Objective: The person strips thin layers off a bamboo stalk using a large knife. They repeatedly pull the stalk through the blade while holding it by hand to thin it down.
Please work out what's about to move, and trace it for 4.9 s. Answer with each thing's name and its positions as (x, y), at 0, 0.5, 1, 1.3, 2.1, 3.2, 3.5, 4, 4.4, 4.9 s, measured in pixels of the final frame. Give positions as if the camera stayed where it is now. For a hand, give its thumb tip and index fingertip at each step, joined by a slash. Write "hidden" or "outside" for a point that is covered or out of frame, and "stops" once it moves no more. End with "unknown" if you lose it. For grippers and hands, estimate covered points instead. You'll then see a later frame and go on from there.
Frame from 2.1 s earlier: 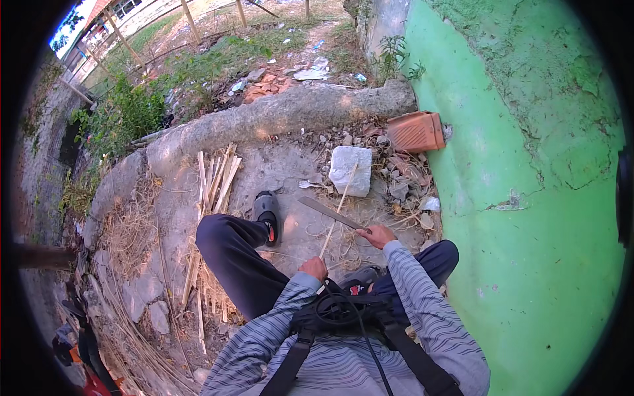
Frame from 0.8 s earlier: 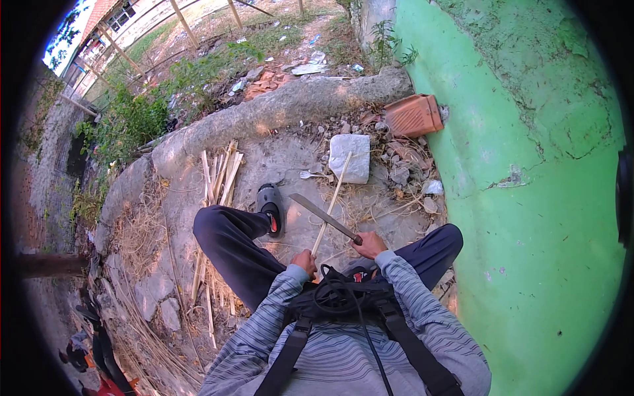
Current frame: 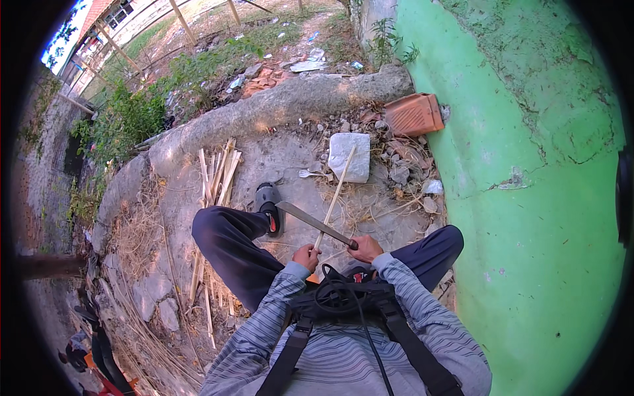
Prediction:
large knife with dark handle: (317, 224) (316, 228) (317, 230) (333, 201) (343, 193) (323, 216) (342, 190) (335, 199) (347, 188) (345, 202)
right hand: (349, 248)/(352, 246) (353, 249)/(355, 246) (356, 243)/(358, 242) (361, 227)/(364, 226) (373, 216)/(375, 215) (359, 232)/(362, 231) (367, 216)/(371, 217) (365, 222)/(368, 222) (374, 213)/(378, 214) (360, 235)/(367, 237)

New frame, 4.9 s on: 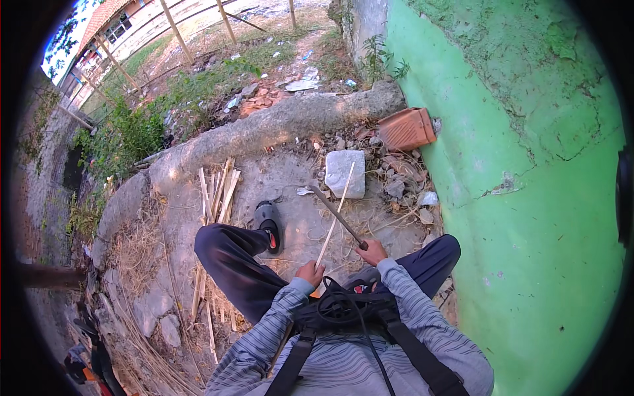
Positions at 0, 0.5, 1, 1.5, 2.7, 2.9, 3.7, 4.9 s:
large knife with dark handle: (339, 217) (325, 223) (319, 228) (314, 233) (308, 234) (305, 226) (328, 212) (312, 225)
right hand: (355, 248)/(362, 249) (346, 251)/(354, 251) (342, 253)/(352, 255) (337, 258)/(346, 261) (334, 256)/(342, 258) (329, 251)/(337, 254) (344, 236)/(350, 243) (337, 248)/(344, 250)

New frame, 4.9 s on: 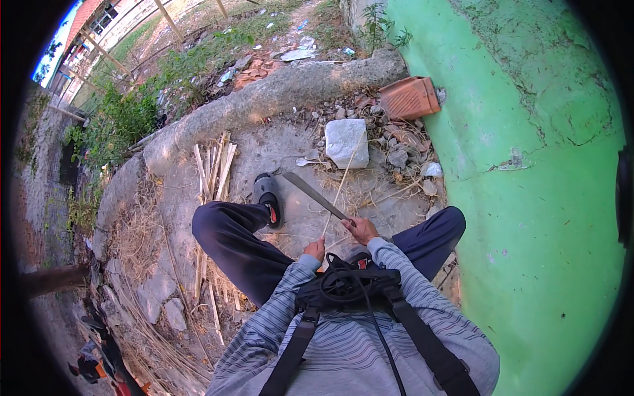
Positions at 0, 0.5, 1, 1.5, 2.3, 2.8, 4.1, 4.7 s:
large knife with dark handle: (317, 197) (332, 183) (321, 205) (313, 211) (336, 176) (335, 173) (319, 213) (318, 212)
right hand: (342, 221)/(349, 223) (351, 209)/(359, 215) (346, 223)/(354, 225) (342, 228)/(350, 230) (353, 199)/(361, 206) (354, 197)/(362, 206) (347, 239)/(352, 233) (346, 236)/(349, 232)

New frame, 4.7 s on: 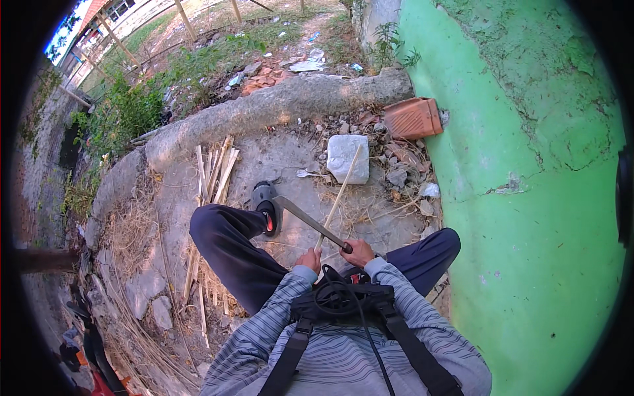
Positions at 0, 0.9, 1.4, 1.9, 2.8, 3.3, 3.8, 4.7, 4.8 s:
large knife with dark handle: (314, 224) (315, 205) (312, 200) (312, 204) (334, 180) (322, 212) (337, 203) (349, 199) (345, 204)
left hand: (320, 249)/(313, 254) (322, 253)/(312, 262) (321, 250)/(313, 260) (320, 250)/(312, 260) (322, 251)/(314, 259) (324, 250)/(314, 254) (324, 229)/(321, 233) (327, 211)/(326, 219) (327, 218)/(328, 227)
right hand: (340, 250)/(343, 247) (337, 239)/(340, 236) (337, 232)/(339, 229) (339, 236)/(341, 232) (350, 215)/(354, 214) (340, 244)/(346, 243) (345, 237)/(353, 240) stops

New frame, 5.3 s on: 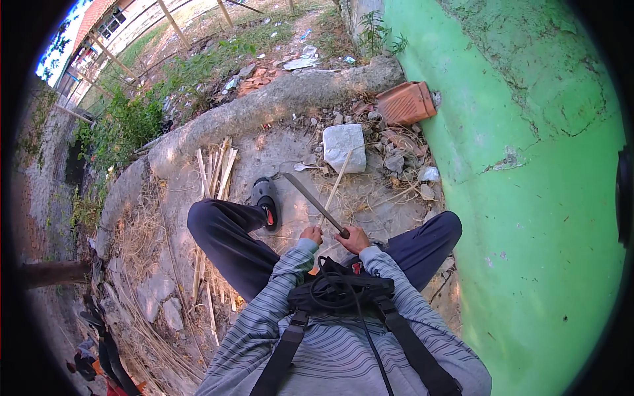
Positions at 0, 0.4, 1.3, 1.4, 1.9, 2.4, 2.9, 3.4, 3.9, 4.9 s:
large knife with dark handle: (316, 204) (310, 206) (306, 206) (313, 203) (326, 190) (330, 187) (342, 181) (327, 192) (345, 181) (361, 149)
long thin bamboo strip: (329, 202) (328, 203) (331, 202) (332, 202) (334, 199) (334, 187) (335, 188) (330, 189) (331, 190) (305, 216)
left hand: (319, 223)/(320, 234) (324, 230)/(318, 234) (325, 235)/(317, 237) (325, 236)/(318, 238) (327, 235)/(321, 239) (325, 234)/(320, 239) (326, 233)/(320, 236) (322, 233)/(318, 238) (324, 231)/(319, 236) (291, 261)/(287, 265)
right hand: (334, 235)/(342, 234) (335, 234)/(342, 233) (338, 227)/(341, 226) (340, 225)/(344, 224) (350, 217)/(353, 216) (352, 215)/(355, 215) (362, 212)/(363, 211) (358, 213)/(360, 212) (364, 209)/(369, 210) (370, 186)/(375, 188)

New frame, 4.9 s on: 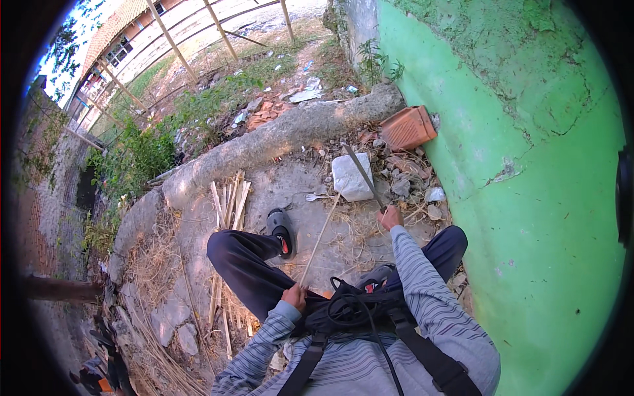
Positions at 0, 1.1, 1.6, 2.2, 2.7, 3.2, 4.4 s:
large knife with dark handle: (366, 177) (373, 225) (372, 218) (372, 242) (389, 223) (387, 228) (329, 237)
long thin bamboo strip: (317, 244) (338, 186) (330, 220) (334, 233) (328, 236) (328, 226) (334, 223)
left hand: (306, 286)/(302, 290) (306, 247)/(314, 263) (323, 243)/(328, 254) (331, 252)/(326, 256) (326, 269)/(316, 270) (328, 261)/(323, 268) (331, 263)/(322, 267)
right hand: (377, 212)/(382, 213) (374, 233)/(375, 247) (382, 227)/(373, 245) (374, 239)/(369, 249) (403, 235)/(414, 228) (403, 237)/(414, 232) (350, 266)/(359, 263)

